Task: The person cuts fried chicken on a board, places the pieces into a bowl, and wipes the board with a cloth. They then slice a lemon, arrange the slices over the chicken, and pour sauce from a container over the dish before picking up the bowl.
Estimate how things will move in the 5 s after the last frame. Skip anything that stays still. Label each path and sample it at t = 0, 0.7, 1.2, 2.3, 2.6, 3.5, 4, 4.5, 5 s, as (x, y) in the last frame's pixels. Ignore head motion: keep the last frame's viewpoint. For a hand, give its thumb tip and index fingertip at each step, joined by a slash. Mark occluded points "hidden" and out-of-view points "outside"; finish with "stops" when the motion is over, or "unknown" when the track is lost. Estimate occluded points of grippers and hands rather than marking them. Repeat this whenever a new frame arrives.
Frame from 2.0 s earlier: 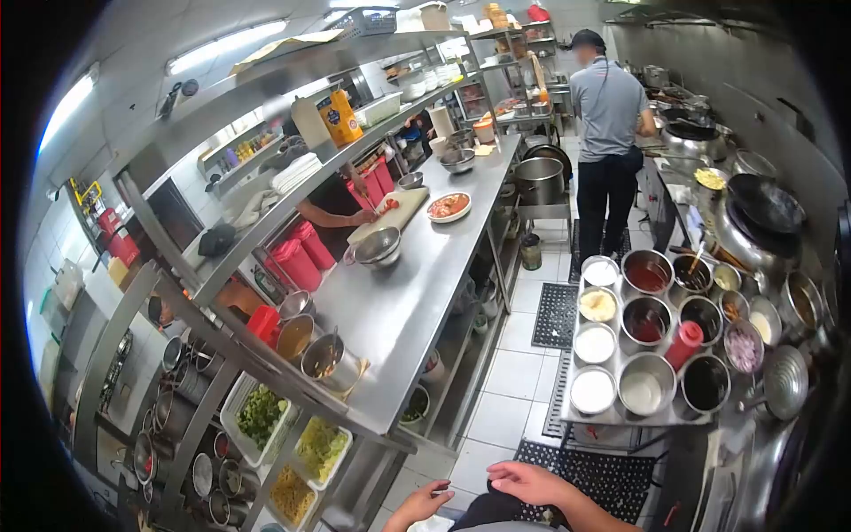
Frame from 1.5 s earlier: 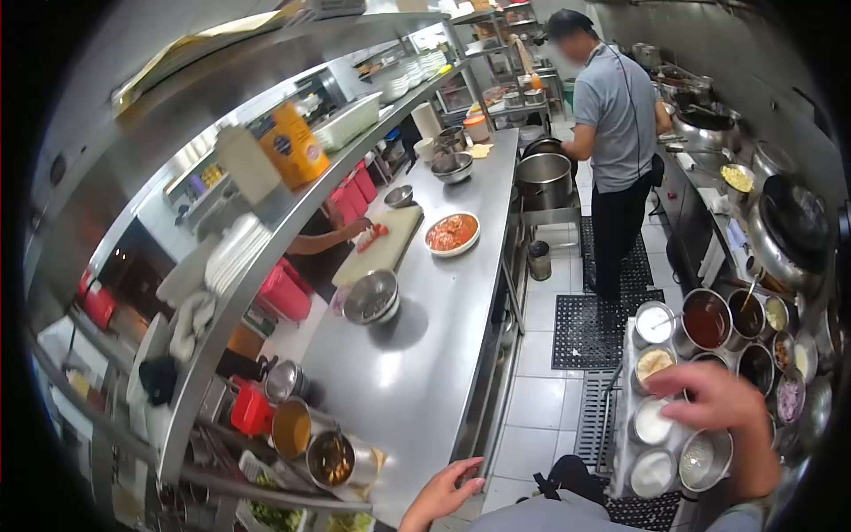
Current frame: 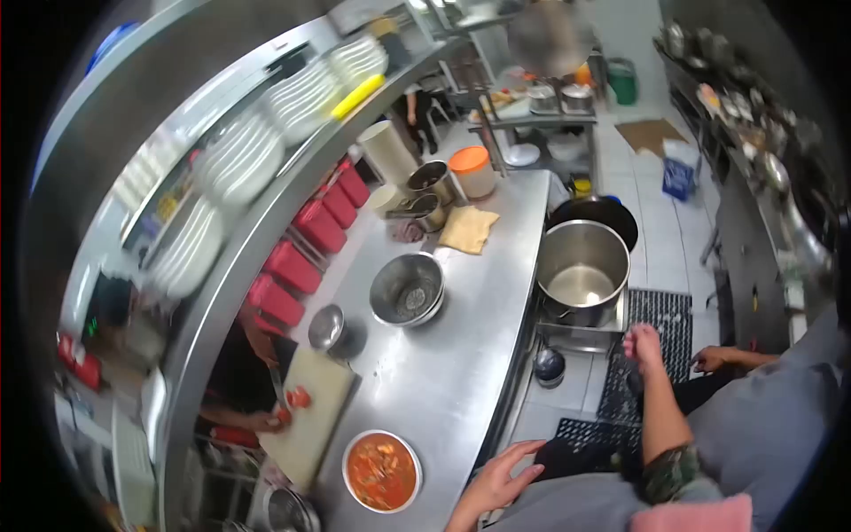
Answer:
small red pepper: hidden hidden hidden (505, 92) (505, 92) (505, 92) (505, 92) (518, 76) hidden
left hand: (541, 467)/(542, 441) (534, 264)/(535, 252) (657, 202)/(653, 196) (594, 127)/(587, 128) (571, 116)/(564, 119) (449, 99)/(447, 100) (478, 83)/(481, 81) (513, 82)/(518, 78) (508, 71)/(511, 62)
right hand: (633, 327)/(628, 328) (692, 350)/(690, 354) (721, 308)/(720, 311) (687, 164)/(689, 167) (631, 141)/(633, 144) (565, 133)/(568, 137) (526, 173)/(529, 178) (492, 182)/(490, 186) (453, 173)/(453, 179)

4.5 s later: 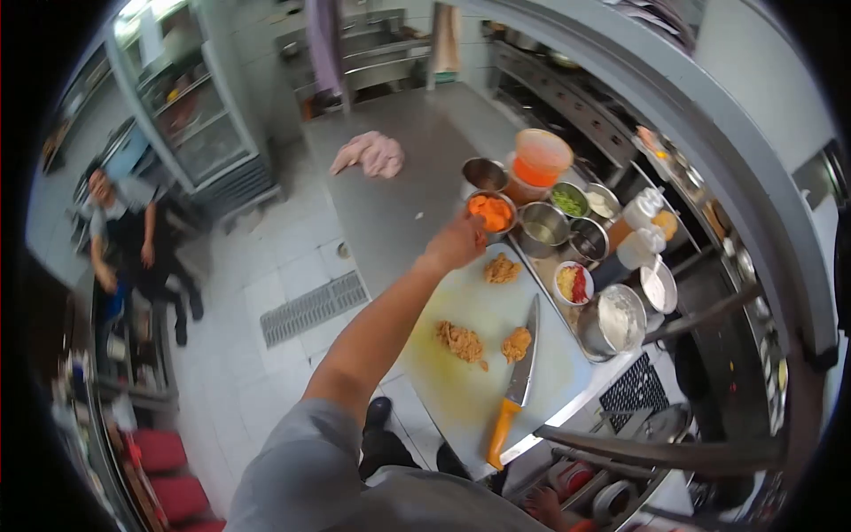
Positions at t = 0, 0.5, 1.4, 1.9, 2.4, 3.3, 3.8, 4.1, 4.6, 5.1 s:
white square bowl: hidden hidden hidden hidden hidden (462, 415) (354, 236) (370, 201) (404, 236) (428, 234)
left hand: (478, 253)/(479, 226) (472, 223)/(473, 184) unknown
right hand: (532, 486)/(527, 488) (460, 522)/(457, 521) unknown

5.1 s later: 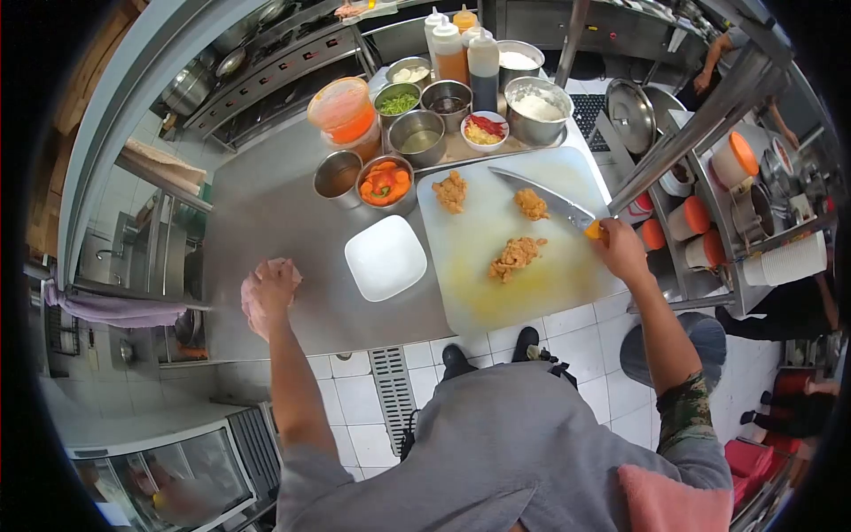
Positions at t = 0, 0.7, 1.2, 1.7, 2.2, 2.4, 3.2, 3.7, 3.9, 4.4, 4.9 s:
knife with orange handle: (565, 206) (456, 214) (327, 315) (364, 332) (626, 268) (634, 299) (612, 248) (607, 251) (618, 257) (630, 279) (603, 303)
pink cloth: (267, 293) (315, 310) (241, 337) (238, 320) (276, 294) stops
medium fried chicken piece: (532, 203) (532, 203) (532, 203) (532, 203) (532, 203) (532, 203) (532, 203) (532, 203) (532, 203) (575, 259) (578, 264)
large fried chicken piece: (519, 253) (519, 253) (519, 253) (519, 253) (531, 249) (505, 228) stops
left hand: (285, 265)/(268, 264) (305, 312)/(297, 301) (235, 353)/(229, 342) (229, 327)/(234, 310) (517, 259)/(518, 226) (493, 233)/(498, 211) (545, 279)/(546, 276) (418, 246)/(414, 237) (519, 242)/(512, 224) (576, 273)/(575, 240) (570, 258)/(570, 250)
right hand: (602, 242)/(604, 223) (496, 266)/(506, 246) (341, 345)/(336, 325) (413, 365)/(415, 346) (638, 327)/(640, 333) (647, 340)/(648, 346) (640, 304)/(641, 308) (625, 310)/(626, 313) (630, 313)/(630, 316) (643, 324)/(643, 326) (643, 346)/(649, 341)

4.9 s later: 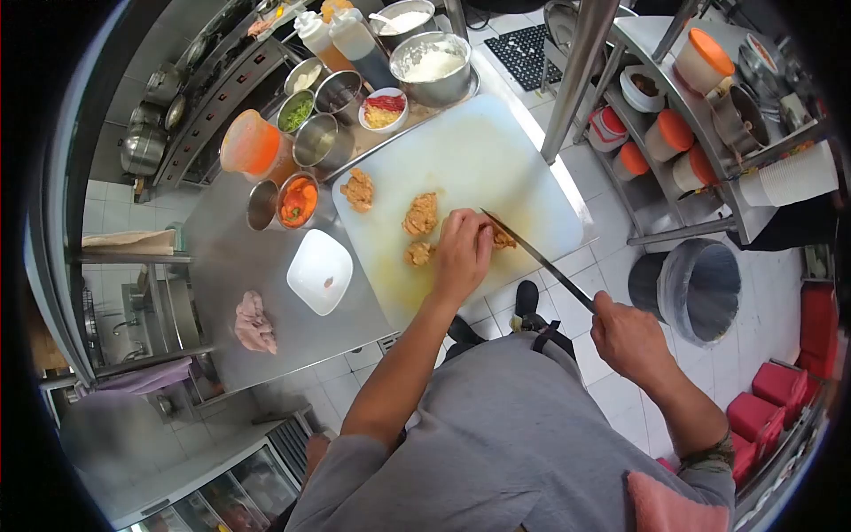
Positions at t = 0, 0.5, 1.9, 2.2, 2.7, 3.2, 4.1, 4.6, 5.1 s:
knife with orange handle: (552, 269) (528, 255) (520, 264) (523, 278) (521, 270) (518, 264) (491, 240) (574, 268) (536, 304)
medium fried chicken piece: (500, 235) (498, 233) (479, 240) (479, 240) (481, 242) (489, 240) (492, 238) (510, 228) (506, 222)
left hand: (488, 230)/(486, 222) (485, 228)/(485, 221) (267, 321)/(251, 314) (391, 309)/(376, 287) (478, 247)/(475, 236) (477, 239)/(474, 229) (478, 242)/(477, 237) (481, 242)/(515, 210) (497, 242)/(504, 202)
right hand: (598, 322)/(606, 313) (570, 309)/(574, 299) (561, 325)/(571, 318) (562, 333)/(571, 328) (569, 330)/(574, 322) (562, 322)/(568, 313) (530, 290)/(531, 282) (585, 307)/(583, 309) (548, 338)/(543, 337)

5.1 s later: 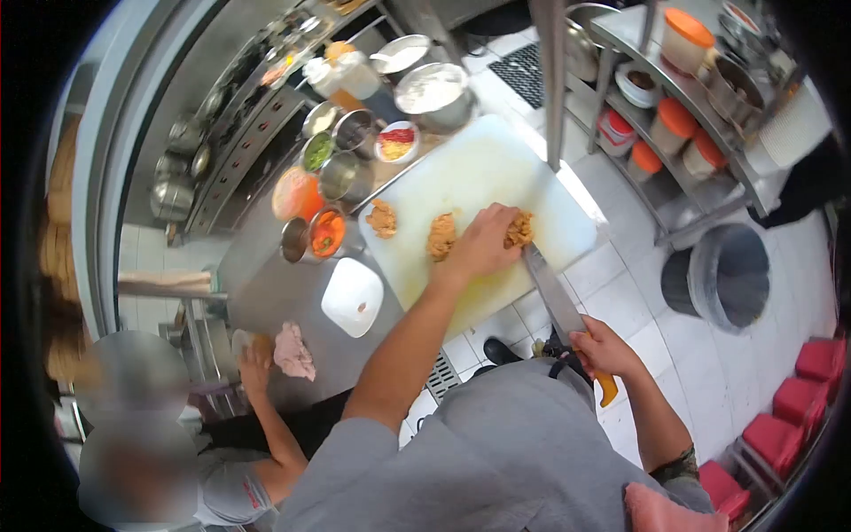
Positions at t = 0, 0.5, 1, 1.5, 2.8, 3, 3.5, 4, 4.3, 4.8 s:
knife with orange handle: (558, 306) (458, 315) (529, 288) (513, 291) (566, 313) (542, 323) (483, 337) (412, 340) (521, 298) (555, 283)
medium fried chicken piece: (519, 230) (354, 294) stops
small fried chicken piece: (442, 270) (442, 270) (441, 272) (458, 270) (458, 267) (459, 266) (418, 286) (358, 297) hidden hidden
left hand: (513, 250)/(515, 211) (360, 308)/(343, 285) (436, 285)/(427, 268) (449, 278)/(442, 272) (446, 289)/(447, 251) (462, 285)/(453, 249) (417, 300)/(401, 280) (347, 310)/(336, 293) (349, 294)/(337, 282) (448, 266)/(433, 249)
right hand: (573, 337)/(569, 338) (485, 336)/(481, 335) (571, 325)/(577, 321) (565, 318)/(566, 310) (591, 343)/(588, 346) (563, 356)/(561, 360) (501, 359)/(498, 359) (432, 354)/(438, 352) (545, 339)/(546, 341) (582, 318)/(587, 318)

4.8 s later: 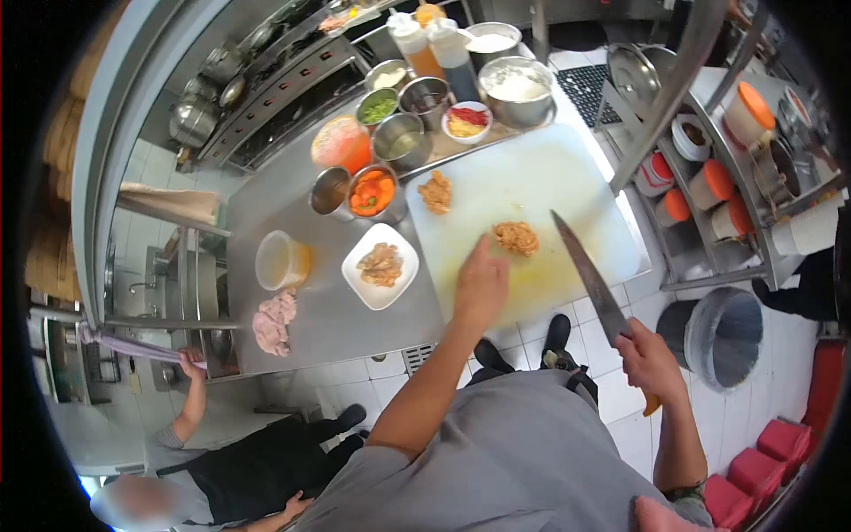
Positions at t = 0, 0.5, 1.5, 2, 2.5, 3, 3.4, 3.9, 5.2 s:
knife with orange handle: (602, 302) (572, 262) (517, 231) (551, 259) (562, 272) (558, 270) (544, 263) (501, 233) (454, 322)
large fried chicken piece: (516, 238) (519, 237) (508, 239) (508, 239) (514, 237) (514, 236) (514, 235) (515, 235) (398, 258)
left hand: (502, 259)/(490, 238) (508, 237)/(503, 229) (298, 303)/(300, 297) (344, 312)/(335, 301) (497, 237)/(494, 233) (498, 240)/(497, 235) (500, 243)/(498, 237) (500, 241)/(498, 236) (405, 278)/(391, 243)
right hand: (620, 340)/(623, 341) (621, 299)/(623, 291) (558, 261)/(563, 255) (597, 296)/(603, 290) (615, 313)/(616, 304) (611, 321)/(613, 307) (592, 311)/(594, 295) (548, 272)/(550, 265) (471, 345)/(471, 342)

